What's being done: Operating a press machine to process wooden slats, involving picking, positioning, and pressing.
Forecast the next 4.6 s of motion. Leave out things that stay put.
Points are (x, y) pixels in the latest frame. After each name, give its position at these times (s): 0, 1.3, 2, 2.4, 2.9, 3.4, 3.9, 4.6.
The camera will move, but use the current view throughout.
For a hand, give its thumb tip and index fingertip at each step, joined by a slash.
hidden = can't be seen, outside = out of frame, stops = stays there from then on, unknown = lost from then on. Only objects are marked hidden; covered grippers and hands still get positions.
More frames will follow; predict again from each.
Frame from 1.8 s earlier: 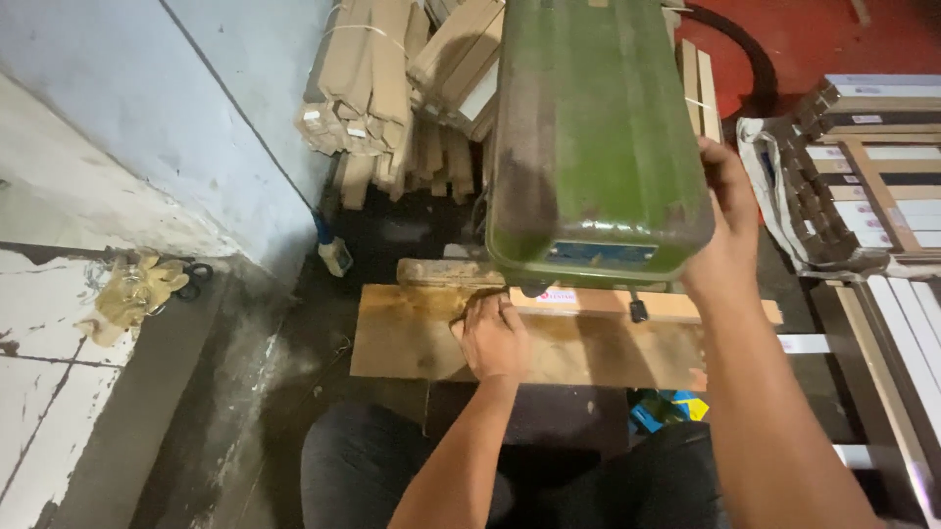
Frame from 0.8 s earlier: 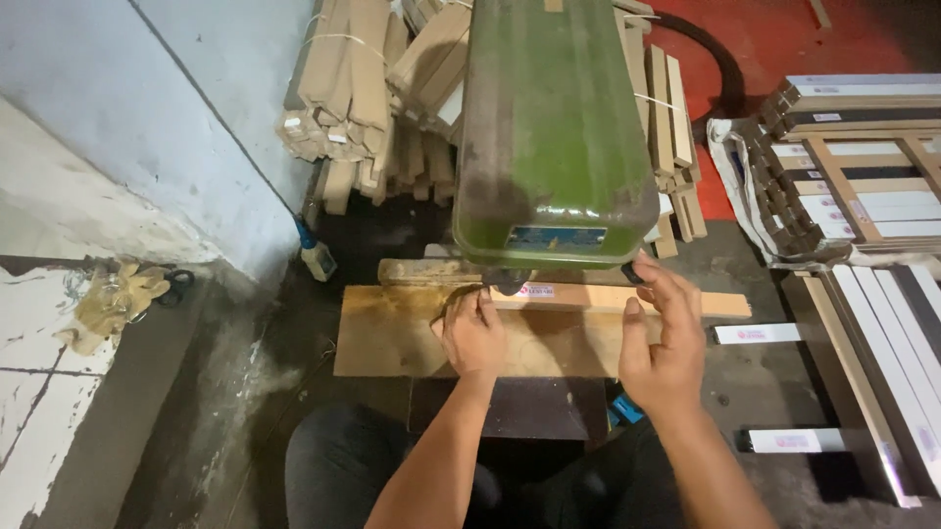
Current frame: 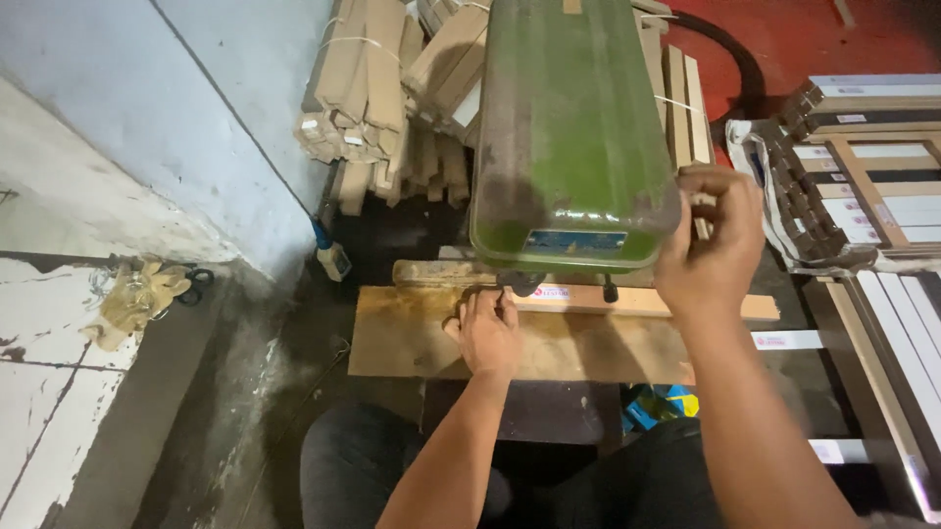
stack of wooden slats with a label: (644, 301) (636, 302) (589, 311) (470, 306) (462, 295) stops
press feed handle with black knobs: (610, 289) (625, 293) (625, 293) (625, 293) (625, 293) (625, 293) (621, 293) (668, 260)
left hand: (506, 297)/(501, 304) (504, 299)/(504, 305) (453, 316)/(455, 313) (334, 314)/(336, 312) (331, 297)/(332, 299) (340, 297)/(324, 285) (501, 330)/(502, 299) (501, 326)/(505, 300)
right hand: (683, 187)/(679, 185) (718, 318)/(713, 291) (735, 328)/(732, 327) (605, 314)/(603, 317) (592, 303)/(588, 304) (600, 309)/(592, 304) (633, 300)/(616, 325) (647, 151)/(619, 162)

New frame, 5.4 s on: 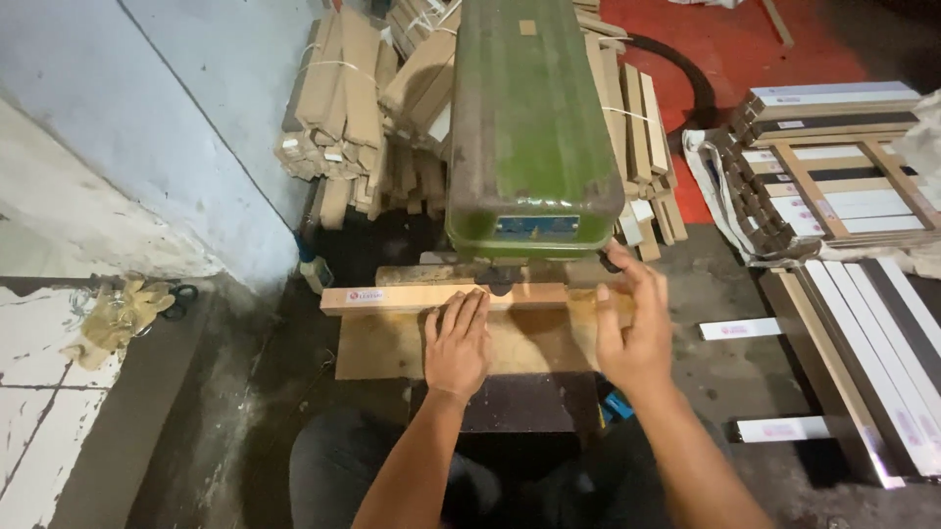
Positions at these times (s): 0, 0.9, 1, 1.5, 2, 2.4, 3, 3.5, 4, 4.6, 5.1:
stack of wooden slats with a label: (444, 298) (445, 296) (445, 297) (447, 297) (447, 298) (446, 294) (392, 301) stops
press feed handle with black knobs: (610, 263) (624, 234) (639, 225) (604, 279) (596, 285) (596, 285) (596, 285) (596, 285) (596, 285) (598, 275) (601, 283)
left hand: (483, 329)/(485, 296) (485, 326)/(488, 297) (484, 325)/(488, 296) (486, 324)/(490, 299) (482, 328)/(487, 299) (340, 303)/(309, 296) (280, 314)/(265, 315) (286, 306)/(266, 307) (481, 327)/(476, 295) (484, 332)/(480, 300) (485, 331)/(483, 298)
right hand: (604, 288)/(609, 256) (622, 244)/(621, 230) (632, 226)/(638, 209) (601, 186)/(605, 166) (605, 291)/(592, 309) (566, 302)/(562, 310) (517, 302)/(517, 301) (519, 299)/(516, 305) (581, 303)/(584, 319) (558, 217)/(548, 235) (623, 177)/(608, 151)

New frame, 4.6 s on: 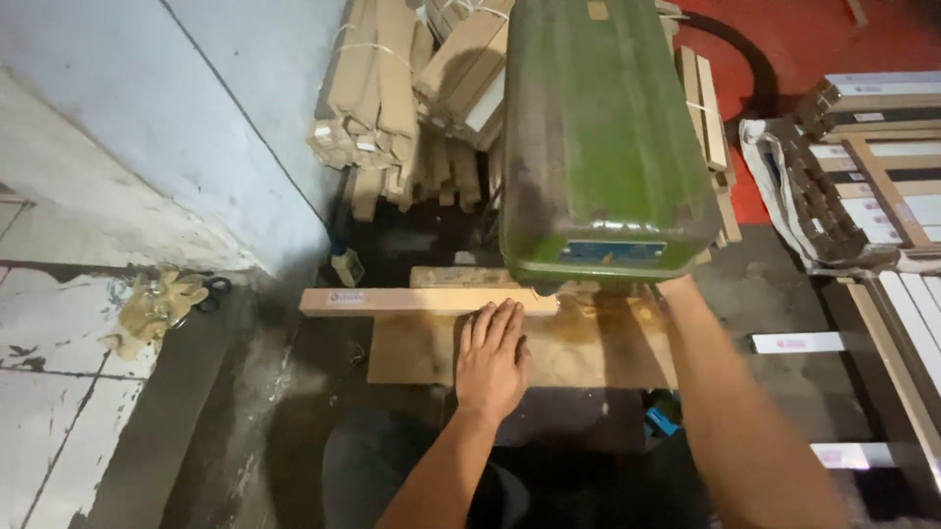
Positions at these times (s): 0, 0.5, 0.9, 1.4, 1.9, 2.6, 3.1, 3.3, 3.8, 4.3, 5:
stack of wooden slats with a label: (429, 301) (433, 301) (431, 304) (431, 303) (432, 301) (434, 304) (431, 304) (431, 305) (428, 299) (562, 324) (628, 313)
press feed handle with black knobs: (654, 289) (659, 300) (686, 268) (678, 281) (686, 270) (662, 299) (644, 283) (648, 297) stops
left hand: (523, 343)/(520, 308) (524, 342)/(524, 307) (525, 346)/(524, 305) (527, 344)/(528, 304) (529, 347)/(529, 304) (531, 345)/(530, 304) (531, 347)/(529, 306) (528, 345)/(523, 301) (334, 299)/(302, 295) (460, 341)/(435, 306) (511, 317)/(514, 288)
right hand: (612, 223)/(599, 242) (695, 183)/(679, 152) (700, 298)/(684, 267) (692, 313)/(681, 279) (696, 281)/(687, 265) (663, 179)/(683, 155) (635, 294)/(642, 287) (627, 307)/(617, 312) (548, 309)/(546, 309) (690, 327)/(691, 329) (755, 319)/(760, 319)

